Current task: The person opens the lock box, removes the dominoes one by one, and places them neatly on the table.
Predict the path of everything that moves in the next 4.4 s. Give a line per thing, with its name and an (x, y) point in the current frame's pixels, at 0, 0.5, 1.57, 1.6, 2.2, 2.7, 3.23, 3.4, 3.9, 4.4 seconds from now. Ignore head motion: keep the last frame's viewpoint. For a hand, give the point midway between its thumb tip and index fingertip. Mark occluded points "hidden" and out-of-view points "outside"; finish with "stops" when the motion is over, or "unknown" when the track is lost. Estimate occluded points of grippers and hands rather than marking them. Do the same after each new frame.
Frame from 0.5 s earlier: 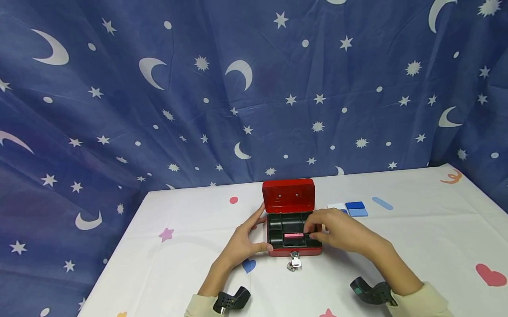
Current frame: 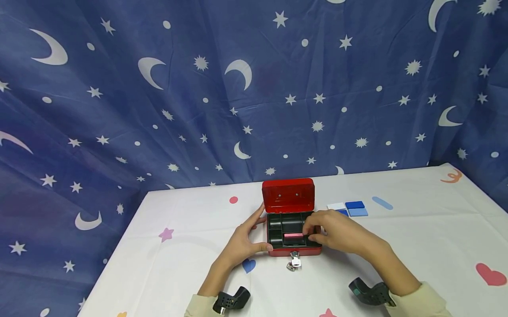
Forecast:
pink domino: (294, 235) (294, 235) (294, 235) (294, 235) (292, 236) (293, 237) (293, 238) (292, 236) (305, 224) (330, 217)
right hand: (307, 239) (305, 240) (299, 239) (299, 239) (296, 240) (296, 241) (295, 240) (295, 237) (311, 224) (337, 216)

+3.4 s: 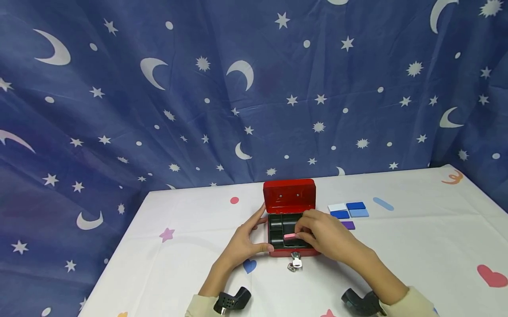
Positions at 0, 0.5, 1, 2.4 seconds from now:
pink domino: (293, 236) (307, 224) (332, 218) (367, 225)
right hand: (296, 238) (312, 224) (338, 217) (369, 221)

